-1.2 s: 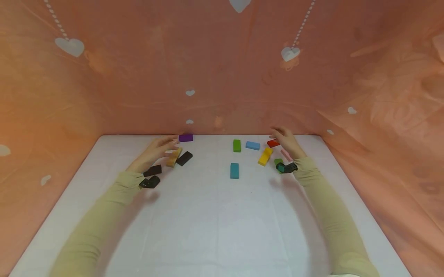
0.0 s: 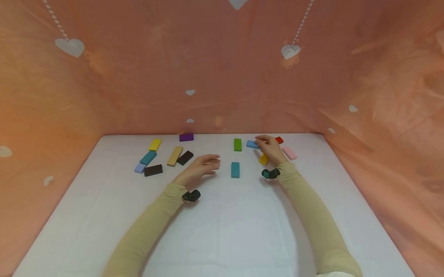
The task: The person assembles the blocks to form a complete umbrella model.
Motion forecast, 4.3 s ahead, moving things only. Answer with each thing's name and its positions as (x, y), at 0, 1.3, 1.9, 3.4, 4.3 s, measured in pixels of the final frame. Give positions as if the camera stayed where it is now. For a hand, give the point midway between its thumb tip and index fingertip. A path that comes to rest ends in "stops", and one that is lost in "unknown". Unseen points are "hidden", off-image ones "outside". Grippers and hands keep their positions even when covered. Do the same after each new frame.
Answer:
left hand: (216, 161) (231, 166) (232, 167) (231, 169) (226, 169)

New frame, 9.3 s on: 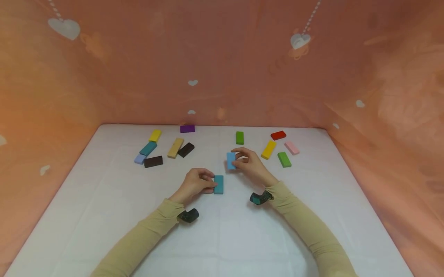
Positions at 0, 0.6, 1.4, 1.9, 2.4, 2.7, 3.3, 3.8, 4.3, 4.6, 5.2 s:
light blue block: (231, 161) (224, 165) (220, 167) stops
right hand: (229, 158) (222, 162) (218, 165) (220, 167) (221, 168) (221, 168) (220, 169) (226, 155) (233, 136) (234, 134) (237, 135)

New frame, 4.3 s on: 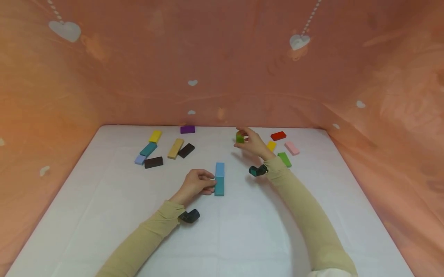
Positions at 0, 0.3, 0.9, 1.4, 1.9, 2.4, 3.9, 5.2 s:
green block: (240, 138) (240, 138) (240, 138) (240, 138) (240, 140) (239, 142) (240, 143) (222, 152)
right hand: (233, 136) (234, 135) (237, 136) (236, 138) (237, 139) (237, 140) (235, 140) (220, 149)

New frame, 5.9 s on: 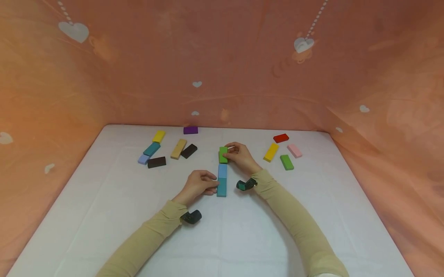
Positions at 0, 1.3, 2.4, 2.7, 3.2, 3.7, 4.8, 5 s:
right hand: (221, 152) (222, 156) (221, 159) (221, 159) (228, 156) (256, 151) (268, 149) (266, 150)

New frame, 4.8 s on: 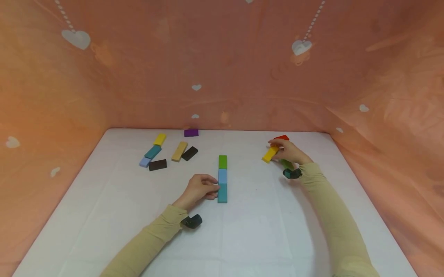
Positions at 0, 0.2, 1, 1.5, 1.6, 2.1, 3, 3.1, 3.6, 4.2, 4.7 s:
long yellow block: (271, 154) (269, 155) (267, 156) (263, 155) (260, 154) (245, 149) (236, 152) stops
right hand: (268, 151) (266, 152) (267, 157) (262, 155) (259, 154) (243, 150) (235, 153) stops

